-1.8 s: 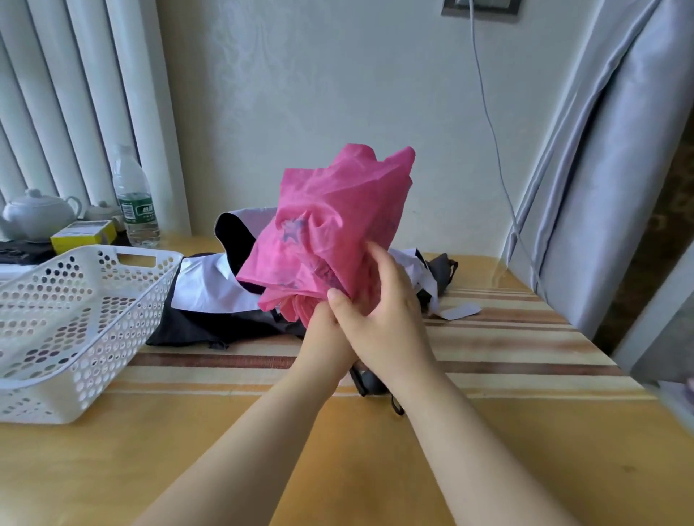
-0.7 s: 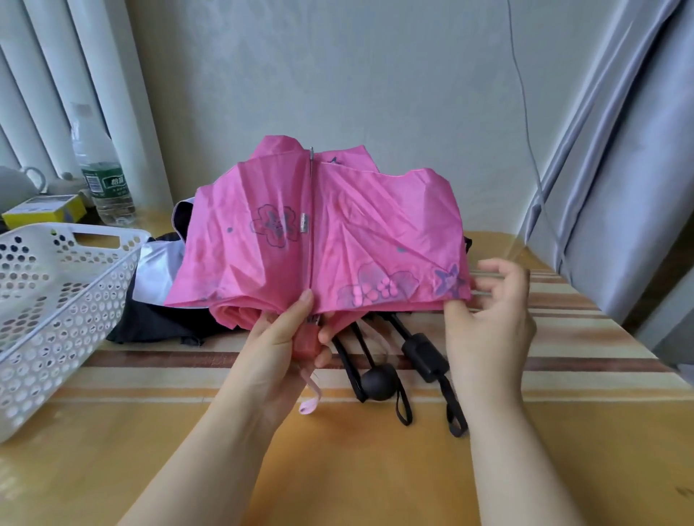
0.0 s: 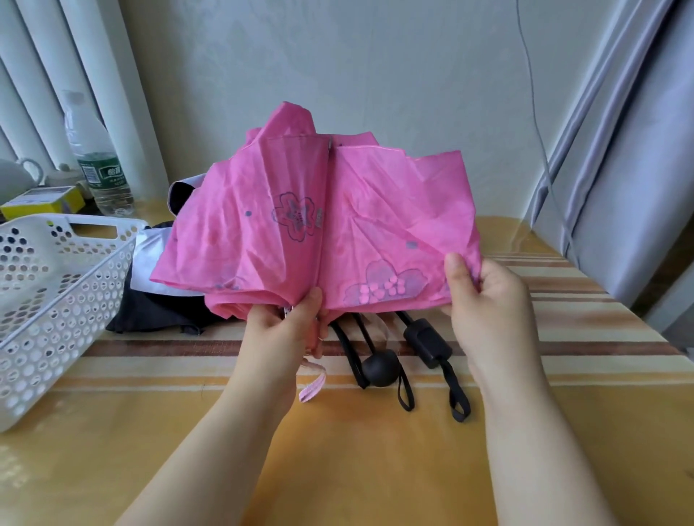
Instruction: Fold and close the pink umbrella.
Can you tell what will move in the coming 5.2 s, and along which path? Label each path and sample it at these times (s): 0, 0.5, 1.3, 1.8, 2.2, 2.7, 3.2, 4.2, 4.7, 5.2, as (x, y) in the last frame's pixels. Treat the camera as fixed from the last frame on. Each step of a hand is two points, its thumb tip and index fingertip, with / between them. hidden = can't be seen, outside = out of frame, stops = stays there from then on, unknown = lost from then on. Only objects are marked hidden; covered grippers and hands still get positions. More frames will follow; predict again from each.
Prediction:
pink folding umbrella: (317, 226) (323, 227) (346, 236) (351, 245) (318, 235) (317, 238) (392, 241) (414, 224) (393, 221) (397, 233)
left hand: (321, 292)/(323, 316) (329, 291)/(326, 301) (359, 297)/(340, 321) (358, 309)/(343, 329) (335, 293)/(327, 316) (350, 292)/(344, 320) (428, 334)/(389, 364) (398, 342)/(403, 292) (384, 315)/(389, 277) (387, 342)/(354, 268)
right hand: (442, 248)/(444, 289) (446, 281)/(446, 270) (491, 235)/(468, 271) (548, 255)/(516, 261) (437, 276)/(426, 288) (449, 275)/(473, 281) (384, 267)/(396, 263) (404, 260)/(416, 247) (444, 213)/(455, 222) (384, 245)/(400, 244)

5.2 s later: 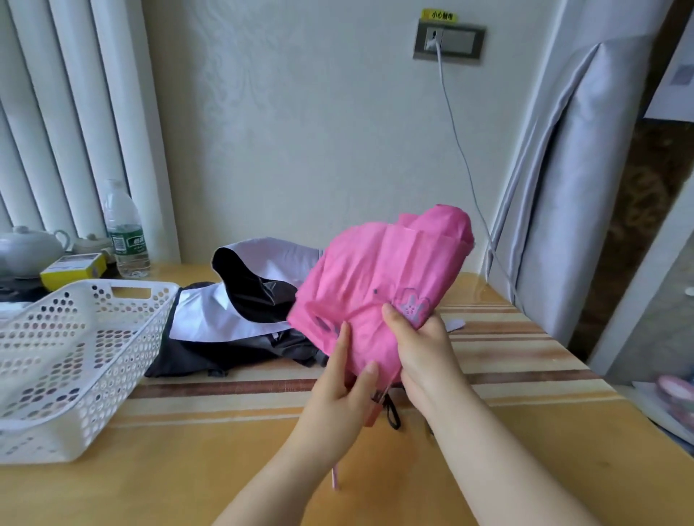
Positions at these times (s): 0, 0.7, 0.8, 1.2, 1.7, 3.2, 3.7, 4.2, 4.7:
pink folding umbrella: (382, 293) (368, 328) (367, 328) (377, 321) (369, 322) (356, 324) (345, 263) (326, 277) (328, 276)
left hand: (379, 367)/(354, 317) (355, 385)/(345, 357) (359, 384)/(353, 367) (354, 390)/(365, 398) (340, 410)/(311, 364) (334, 390)/(337, 402) (319, 319)/(321, 290) (294, 336)/(306, 339) (297, 338)/(303, 310)
right hand: (373, 301)/(384, 300) (370, 278)/(378, 279) (369, 277)/(378, 279) (377, 283)/(387, 279) (399, 267)/(424, 277) (422, 235)/(399, 216) (392, 213)/(386, 195) (371, 236)/(368, 228) (359, 211)/(362, 215)

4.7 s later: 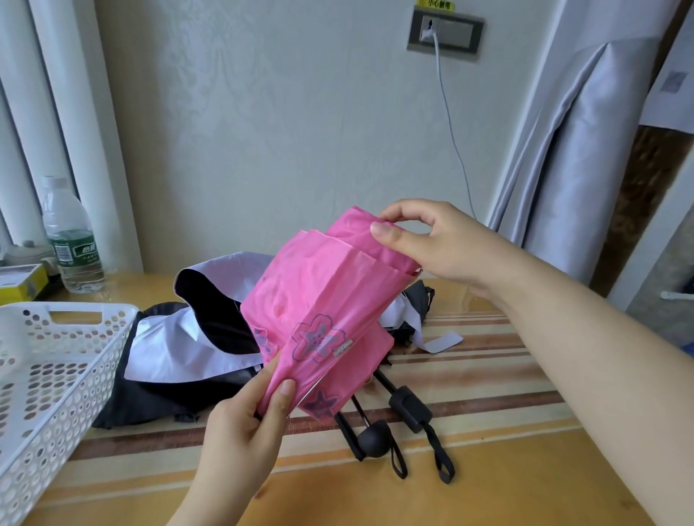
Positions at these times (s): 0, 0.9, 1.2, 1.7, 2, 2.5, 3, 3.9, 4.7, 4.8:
pink folding umbrella: (327, 309) (324, 306) (320, 306) (329, 308) (329, 313) (329, 316) (323, 312) (312, 308) (321, 311) (318, 307)
left hand: (290, 390)/(295, 349) (282, 387)/(295, 355) (280, 387)/(291, 354) (283, 377)/(307, 399) (291, 382)/(307, 390) (283, 377)/(304, 346) (293, 396)/(297, 338) (282, 393)/(289, 346) stops
right hand: (365, 230)/(367, 232) (368, 238)/(361, 238) (366, 240)/(348, 217) (368, 219)/(379, 231) (369, 226)/(374, 222) (379, 229)/(388, 236) (381, 234)/(371, 213) (381, 241)/(370, 228) (375, 224)/(382, 202) (371, 227)/(370, 210)

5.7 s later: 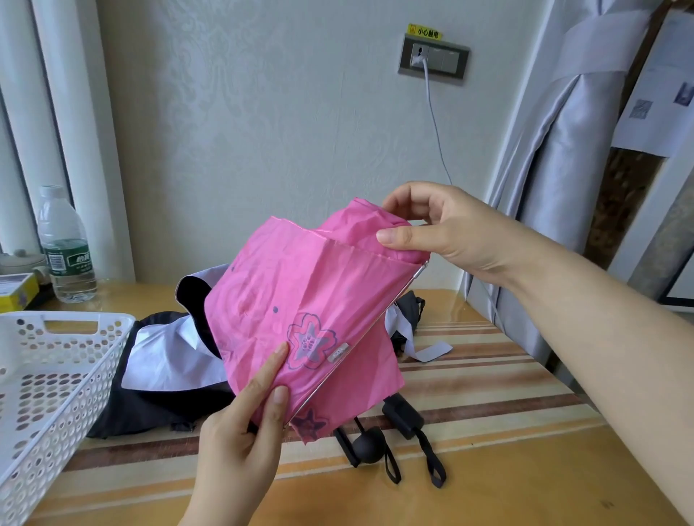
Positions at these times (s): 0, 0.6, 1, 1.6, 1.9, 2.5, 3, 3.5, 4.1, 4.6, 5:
pink folding umbrella: (312, 312) (326, 316) (321, 320) (321, 320) (319, 318) (341, 326) (348, 335) (349, 331) (342, 331) (405, 344) (394, 353)
left hand: (285, 396)/(293, 346) (300, 392)/(304, 343) (291, 400)/(295, 347) (294, 392)/(292, 340) (287, 398)/(290, 344) (283, 385)/(290, 340) (299, 380)/(298, 344) (306, 398)/(313, 350) (326, 415)/(316, 360) (366, 430)/(361, 375) (381, 380)/(361, 365)
right hand: (375, 242)/(372, 219) (376, 249)/(362, 237) (372, 251)/(377, 248) (373, 248)/(368, 245) (371, 247)/(367, 234) (385, 223)/(386, 203) (393, 257)/(384, 247) (389, 246)/(386, 244) (388, 258)/(393, 246) (408, 288)/(434, 276) (367, 314)/(387, 290)

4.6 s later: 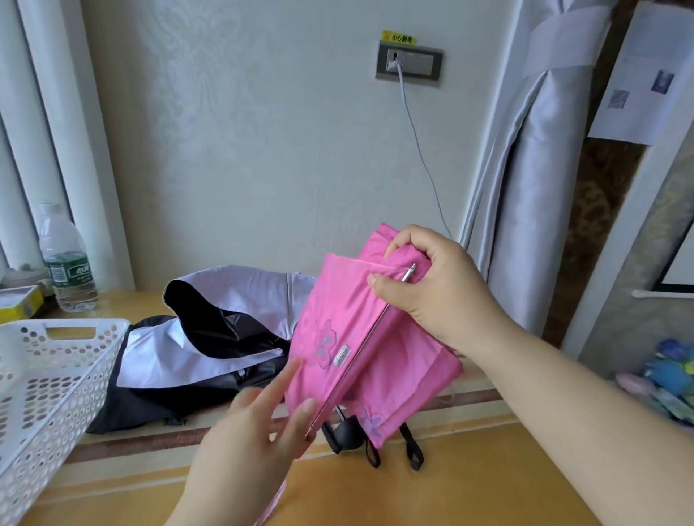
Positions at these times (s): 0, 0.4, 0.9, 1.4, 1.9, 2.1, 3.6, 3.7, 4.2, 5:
pink folding umbrella: (363, 331) (351, 339) (323, 344) (330, 460) (343, 474) (343, 479) (347, 478) (349, 485) (353, 493) (357, 472)
left hand: (326, 410)/(326, 362) (346, 366)/(322, 352) (307, 353)/(304, 314) (286, 447)/(285, 389) (303, 461)/(298, 407) (299, 467)/(289, 412) (304, 456)/(301, 401) (317, 466)/(301, 399) (321, 477)/(308, 392) (310, 445)/(310, 389)
right hand: (365, 280)/(386, 268) (323, 304)/(337, 281) (322, 329)/(323, 224) (336, 401)/(312, 377) (339, 408)/(325, 404) (350, 424)/(342, 428) (324, 423)/(283, 416) (327, 422)/(284, 427) (333, 400)/(293, 425) (341, 427)/(341, 409)

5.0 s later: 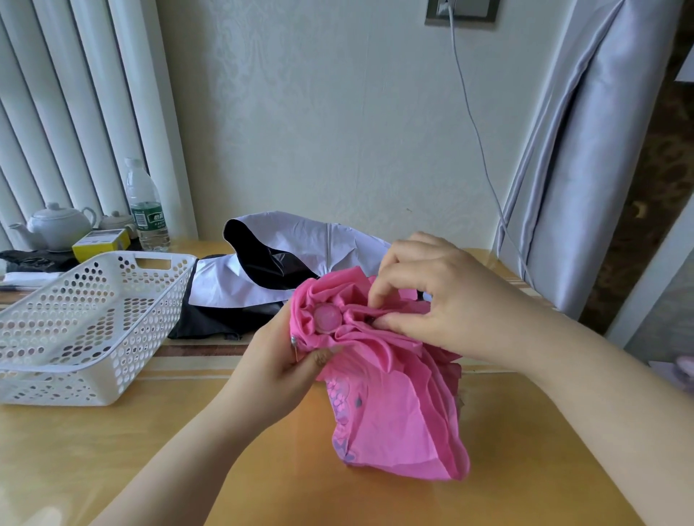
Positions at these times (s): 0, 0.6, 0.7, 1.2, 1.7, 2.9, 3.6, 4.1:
pink folding umbrella: (374, 360) (375, 357) (376, 356) (378, 359) (366, 351) (359, 352) (347, 296) (339, 302)
left hand: (337, 338)/(341, 301) (345, 330)/(345, 294) (345, 330)/(346, 293) (365, 329)/(355, 287) (337, 312)/(335, 278) (359, 315)/(343, 283) (358, 252)/(327, 234) (342, 270)/(346, 247)
right hand: (362, 318)/(364, 308) (368, 300)/(387, 287) (369, 305)/(389, 296) (359, 298)/(362, 293) (385, 320)/(365, 314) (342, 317)/(343, 288) (367, 287)/(341, 238) (360, 358)/(338, 328)

